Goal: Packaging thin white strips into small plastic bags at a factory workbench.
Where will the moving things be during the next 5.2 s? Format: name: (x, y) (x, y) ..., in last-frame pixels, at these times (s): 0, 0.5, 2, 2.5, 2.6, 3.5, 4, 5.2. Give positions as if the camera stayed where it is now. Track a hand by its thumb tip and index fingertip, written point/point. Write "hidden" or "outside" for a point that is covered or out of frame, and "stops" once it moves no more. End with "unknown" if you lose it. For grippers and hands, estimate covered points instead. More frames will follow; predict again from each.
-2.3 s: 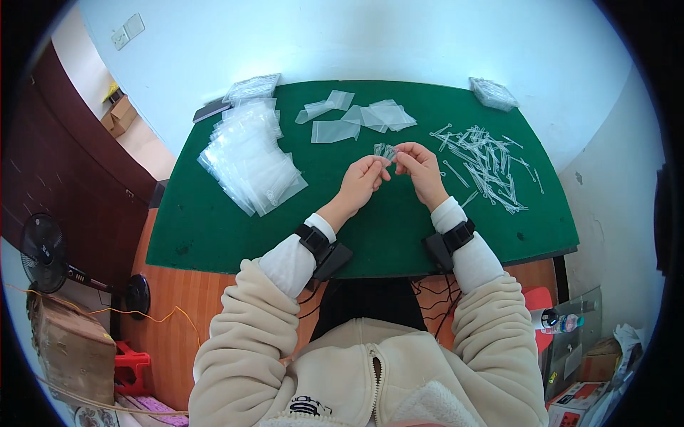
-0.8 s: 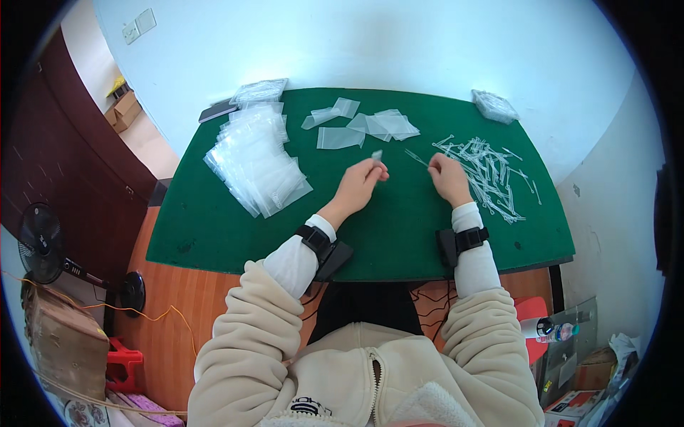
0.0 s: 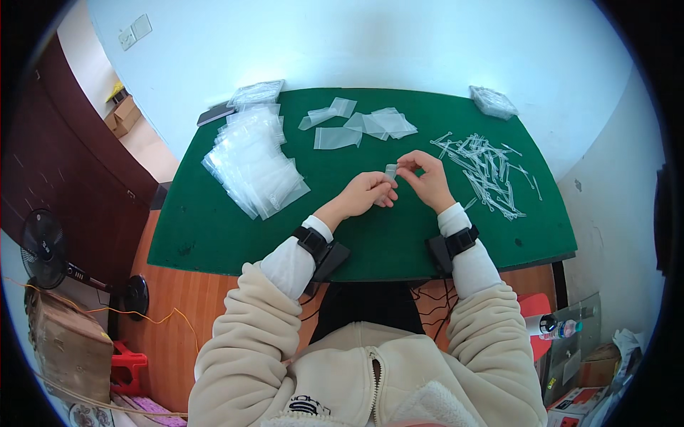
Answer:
bundle of thin white strips: (390, 175) (388, 175) (376, 170) (387, 184) (389, 184) (389, 184) (388, 180) (337, 151)
small clear zip bag: (337, 138) (337, 138) (337, 138) (337, 138) (337, 138) (337, 138) (337, 138) (396, 177)
thin white strip: (394, 171) (392, 173) (409, 173) (398, 174) (399, 173) (392, 177) hidden hidden
left hand: (388, 185)/(394, 188) (387, 186)/(392, 187) (380, 173)/(387, 176) (391, 187)/(397, 191) (391, 188)/(398, 190) (393, 189)/(401, 190) (388, 190)/(394, 191) (340, 147)/(346, 146)
right hand: (401, 170)/(401, 165) (396, 173)/(396, 169) (409, 164)/(406, 159) (402, 165)/(401, 162) (402, 165)/(401, 162) (398, 170)/(395, 164) (397, 175)/(394, 168) (413, 192)/(409, 177)

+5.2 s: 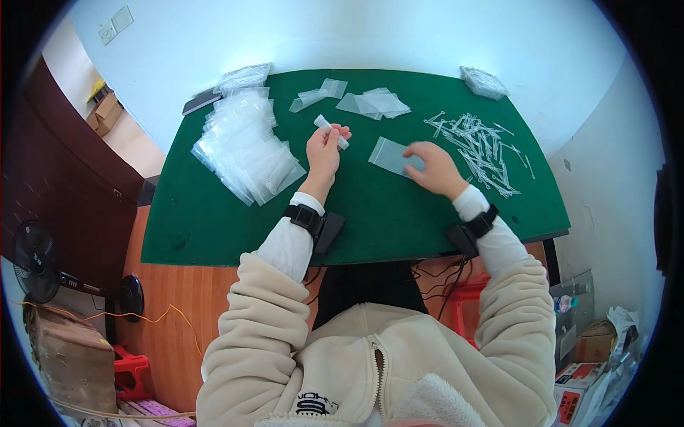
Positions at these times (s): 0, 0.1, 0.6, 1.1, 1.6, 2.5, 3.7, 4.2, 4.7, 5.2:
bundle of thin white strips: (331, 132) (332, 132) (339, 135) (351, 140) (374, 186) (365, 142) (375, 144) (366, 146) (368, 168) (369, 149)
small clear zip bag: (394, 157) (392, 155) (378, 146) (371, 150) (377, 207) (370, 158) (373, 139) (368, 145) (368, 165) (367, 146)
left hand: (334, 128)/(340, 127) (335, 128)/(341, 126) (342, 130)/(347, 128) (352, 135)/(358, 134) (384, 170)/(389, 175) (368, 143)/(364, 139) (348, 127)/(348, 133) (352, 132)/(351, 124) (358, 140)/(357, 143) (346, 128)/(349, 134)
right hand: (410, 171)/(406, 157) (392, 162)/(392, 138) (370, 160)/(380, 129) (362, 161)/(369, 129) (371, 153)/(374, 158) (393, 130)/(383, 130) (405, 123)/(403, 128) (375, 146)/(376, 130) (369, 155)/(369, 156) (388, 131)/(393, 144)

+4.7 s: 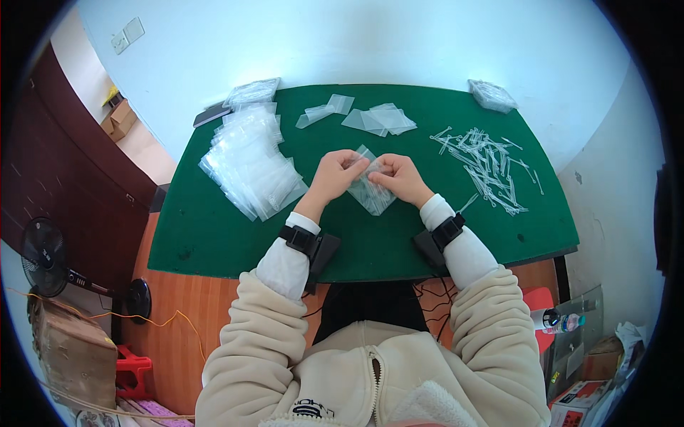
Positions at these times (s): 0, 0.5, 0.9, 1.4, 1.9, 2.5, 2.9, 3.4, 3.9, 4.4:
bundle of thin white strips: (371, 186) (372, 167) (377, 196) (378, 204) (383, 193) (381, 195) (367, 204) (381, 197) (382, 203) (387, 193)
small clear zip bag: (370, 183) (369, 164) (377, 193) (377, 202) (382, 190) (380, 191) (367, 201) (380, 192) (382, 200) (386, 188)
left hand: (361, 157)/(361, 160) (349, 145)/(352, 151) (367, 164)/(367, 170) (370, 170)/(369, 175) (359, 169)/(358, 167) (358, 169)/(355, 168) (368, 175)/(366, 172) (359, 172)/(358, 171) (367, 177)/(365, 175) (362, 171)/(362, 172)
right hand: (373, 173)/(373, 173) (392, 148)/(397, 161) (390, 151)/(391, 162) (376, 165)/(377, 168) (386, 161)/(387, 161) (390, 164)/(392, 165) (377, 172)/(380, 170) (389, 166)/(392, 167) (377, 177)/(379, 176) (392, 158)/(393, 162)

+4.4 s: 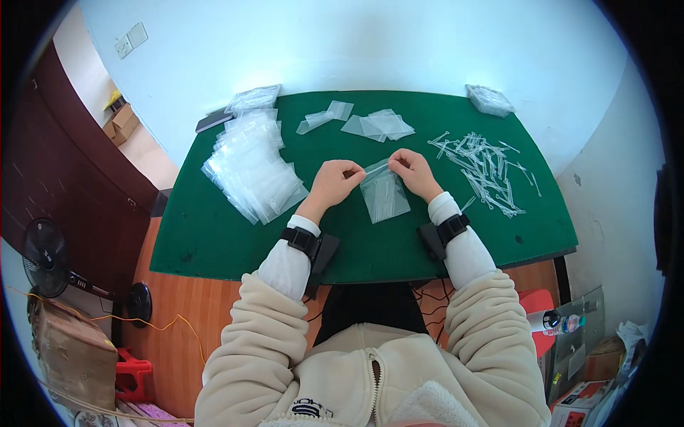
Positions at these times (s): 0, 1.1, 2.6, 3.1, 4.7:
bundle of thin white strips: (385, 196) (375, 214) (379, 212) (378, 206) (392, 198)
small clear zip bag: (384, 192) (375, 211) (379, 208) (377, 202) (391, 196)
left hand: (361, 175)/(361, 177) (368, 189)/(366, 194) (366, 183)/(364, 181) (357, 183)/(354, 182) (367, 186)/(362, 185)
right hand: (390, 163)/(391, 166) (375, 167)/(375, 176) (374, 184)/(377, 182) (386, 177)/(389, 176) (388, 169)/(390, 171)

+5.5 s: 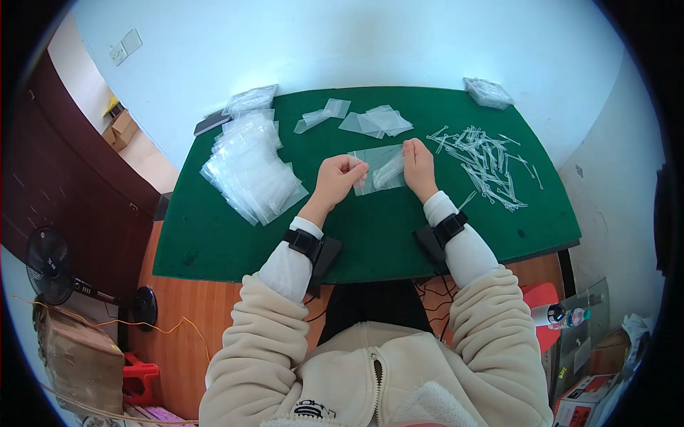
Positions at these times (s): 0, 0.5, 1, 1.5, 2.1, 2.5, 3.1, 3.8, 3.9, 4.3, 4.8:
bundle of thin white strips: (387, 171) (389, 167) (375, 166) (354, 198) hidden hidden hidden hidden hidden hidden hidden
small clear zip bag: (378, 170) (384, 165) (374, 165) (351, 199) (278, 191) (270, 182) (279, 190) stops
small clear zip bag: (312, 120) (312, 120) (312, 120) (312, 120) (312, 120) (312, 120) (312, 120) (312, 120) (312, 120) (312, 127) (345, 146)
left hand: (364, 166)/(365, 169) (369, 165)/(373, 158) (355, 161)/(353, 166) (330, 199)/(321, 207) (286, 206)/(259, 168) (280, 197)/(250, 150) (290, 157)/(263, 125) (370, 162)/(361, 148) (361, 155)/(350, 142) (347, 146)/(331, 134) (346, 141)/(324, 130)
right hand: (406, 141)/(407, 151) (406, 144)/(404, 154) (392, 152)/(393, 161) (377, 168)/(387, 178) (379, 165)/(387, 175) (377, 168)/(386, 177) (421, 153)/(444, 142) (363, 150)/(361, 137) (343, 143)/(339, 131) (323, 125)/(313, 110) (342, 153)/(344, 137)

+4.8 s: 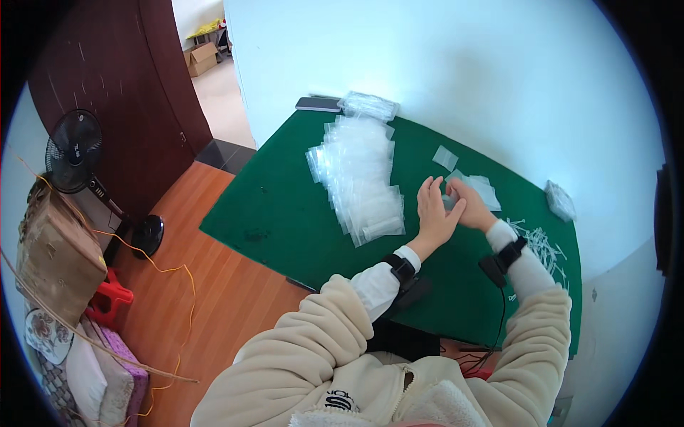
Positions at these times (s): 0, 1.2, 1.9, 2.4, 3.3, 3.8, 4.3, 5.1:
small clear zip bag: (450, 201) (464, 217) stops
handful of thin white strips: hidden hidden hidden (534, 263) (511, 260) (492, 258) (489, 257) hidden
thin white strip: hidden hidden hidden hidden hidden hidden (491, 228) (474, 226)
left hand: (459, 199)/(445, 180) (452, 211)/(449, 185) (446, 215)/(444, 190) (447, 217)/(445, 193) (446, 218)/(445, 195) (447, 220)/(446, 199) (447, 220)/(446, 202) (460, 215)/(459, 219)
right hand: (444, 205)/(452, 191) (527, 236)/(533, 230) (546, 256)/(560, 264) (531, 244)/(543, 246) (509, 252)/(509, 249) (493, 254)/(492, 251) (493, 232)/(494, 226) (484, 233)/(486, 230)

